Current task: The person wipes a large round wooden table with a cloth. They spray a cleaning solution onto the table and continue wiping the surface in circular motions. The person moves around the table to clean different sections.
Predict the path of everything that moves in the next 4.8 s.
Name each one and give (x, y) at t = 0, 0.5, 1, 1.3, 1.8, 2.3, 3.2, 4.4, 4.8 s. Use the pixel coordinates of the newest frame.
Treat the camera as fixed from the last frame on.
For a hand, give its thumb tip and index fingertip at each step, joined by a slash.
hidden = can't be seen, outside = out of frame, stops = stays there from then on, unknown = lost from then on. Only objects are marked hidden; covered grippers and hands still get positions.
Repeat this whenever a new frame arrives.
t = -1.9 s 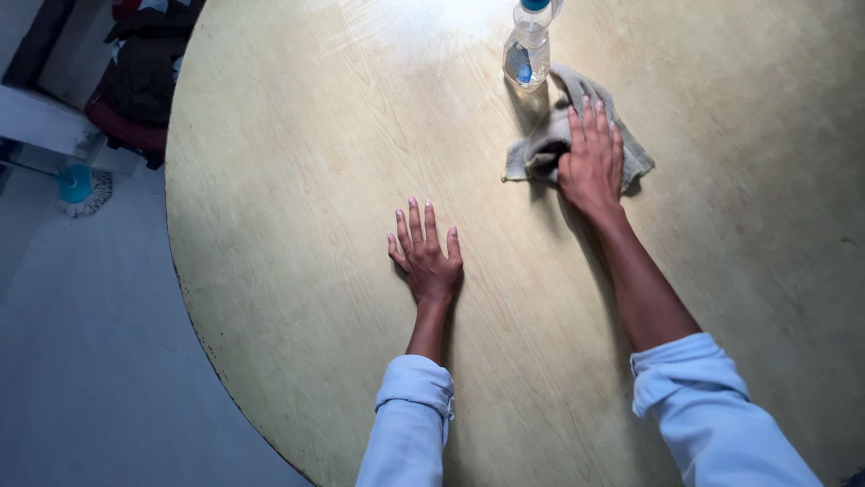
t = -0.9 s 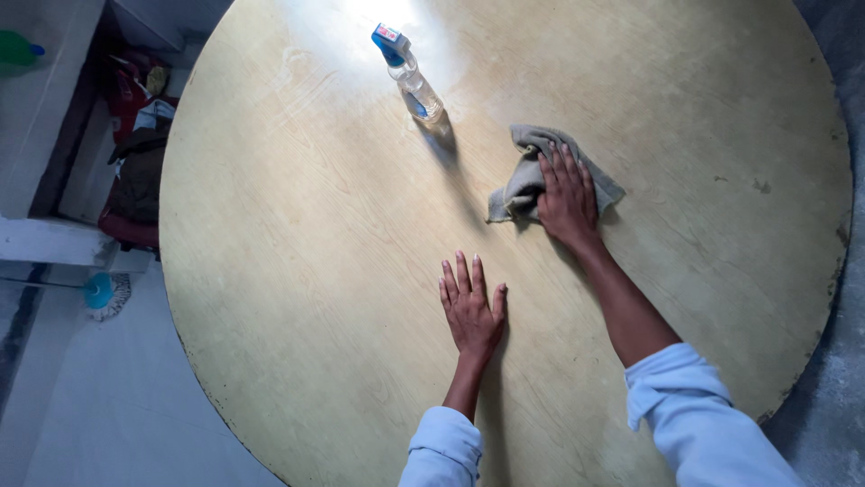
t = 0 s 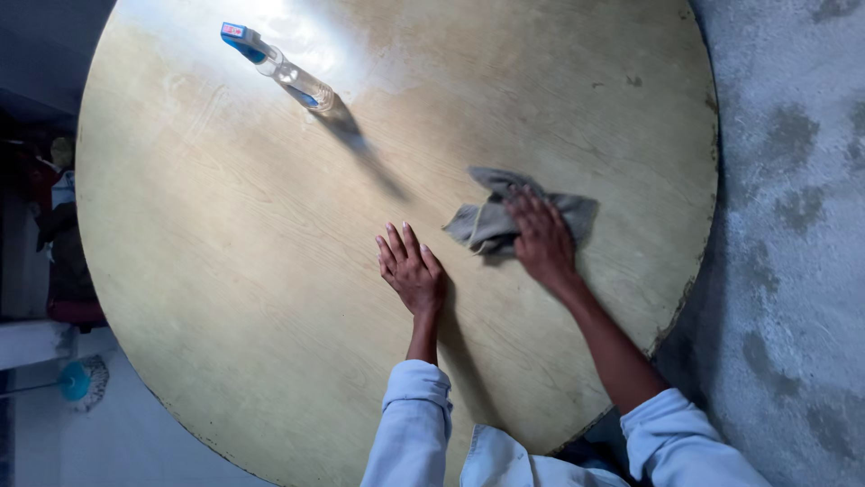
grey cleaning cloth: (518, 215) (588, 265) (510, 269) (562, 280) (510, 300) (591, 322) (635, 91) (597, 84) (584, 70)
left hand: (424, 248)/(405, 224) (427, 260)/(408, 235) (458, 323)/(437, 296) (460, 326)/(438, 298) (467, 327)/(442, 297) (511, 306)/(492, 271) (495, 182)/(463, 162) (481, 152)/(454, 136) (481, 152)/(453, 136)
right hand: (520, 236)/(510, 200) (576, 291)/(587, 260) (512, 287)/(504, 251) (565, 305)/(571, 271) (516, 321)/(505, 288) (590, 350)/(600, 322) (626, 111)/(643, 68) (599, 106)/(604, 59) (579, 94)/(573, 55)

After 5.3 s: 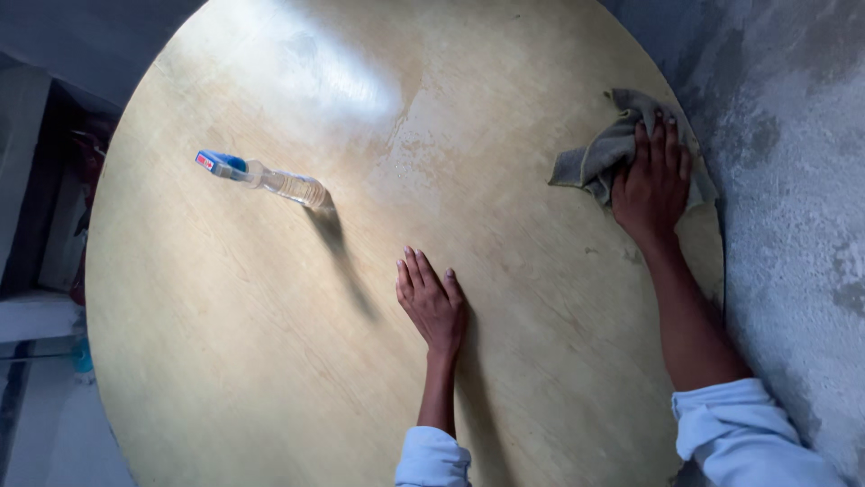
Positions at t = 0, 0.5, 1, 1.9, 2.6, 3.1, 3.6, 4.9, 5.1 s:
grey cleaning cloth: (624, 153) (518, 94) (543, 214) (479, 208) (438, 109) (408, 117) (575, 69) outside outside
left hand: (448, 271)/(417, 250) (436, 214)/(401, 200) (427, 220)/(404, 199) (427, 220)/(406, 200) (425, 218)/(401, 198) (424, 219)/(402, 199) (426, 218)/(401, 198) (464, 442)/(458, 404) (462, 442)/(456, 403)
right hand: (624, 164)/(644, 122) (502, 106)/(511, 68) (545, 228)/(548, 191) (488, 221)/(468, 192) (434, 131)/(424, 95) (407, 121)/(390, 100) (575, 83)/(589, 47) outside/(499, 474) outside/(497, 470)

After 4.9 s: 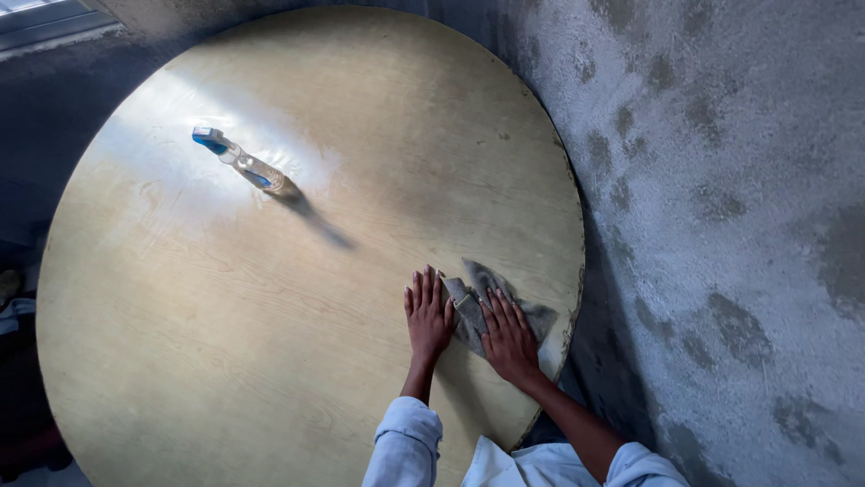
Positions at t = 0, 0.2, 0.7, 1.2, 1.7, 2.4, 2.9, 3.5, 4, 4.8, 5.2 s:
grey cleaning cloth: (489, 307) (490, 312) (473, 262) (484, 302) (482, 283) (491, 373) (418, 370) (478, 341) (437, 428) (344, 326) (354, 314)
left hand: (451, 298)/(436, 271) (450, 302)/(435, 274) (450, 309)/(431, 282) (448, 314)/(434, 276) (447, 313)/(435, 273) (404, 370)/(376, 323) (388, 392)/(371, 342) (387, 397)/(352, 340) (358, 419)/(347, 365) (315, 386)/(309, 322) (314, 389)/(309, 319)
right hand: (483, 333)/(483, 297) (480, 333)/(480, 297) (465, 283)/(465, 234) (474, 333)/(478, 292) (477, 303)/(469, 257) (486, 389)/(479, 355) (409, 384)/(398, 350) (467, 346)/(472, 315) (412, 428)/(428, 405) (338, 337)/(328, 299) (342, 324)/(339, 287)

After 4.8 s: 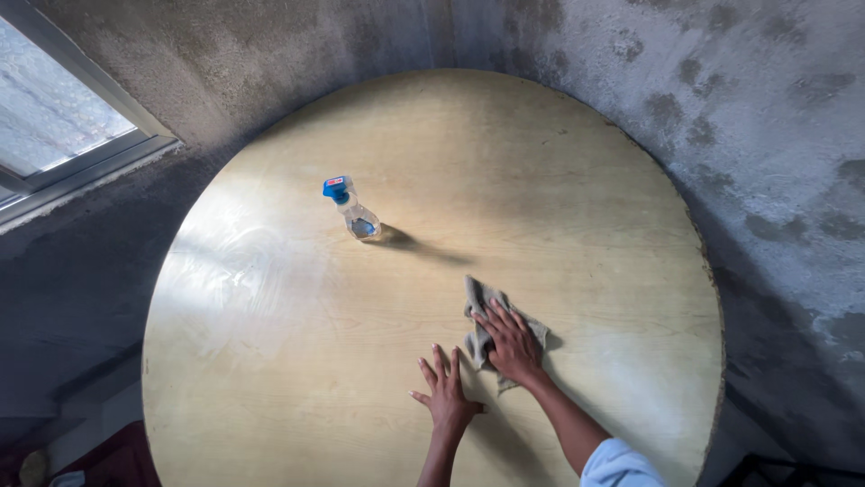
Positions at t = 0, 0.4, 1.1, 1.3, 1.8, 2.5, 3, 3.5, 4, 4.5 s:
grey cleaning cloth: (500, 333) (507, 316) (457, 456) (451, 437) (522, 356) (517, 483) (400, 450) outside (398, 442) outside
left hand: (486, 410)/(455, 346) (488, 412)/(457, 341) (428, 435)/(418, 376) (425, 429)/(415, 374) (432, 441)/(412, 372) (432, 436)/(413, 373) (351, 460)/(363, 419) (345, 485)/(356, 423) (340, 476)/(367, 419) (338, 484)/(361, 420)
right hand: (496, 347)/(475, 311) (495, 332)/(484, 295) (433, 478)/(442, 444) (433, 459)/(432, 415) (514, 365)/(509, 326) (488, 486)/(516, 461) (394, 455)/(393, 418) outside/(435, 486) (403, 454)/(397, 413) outside

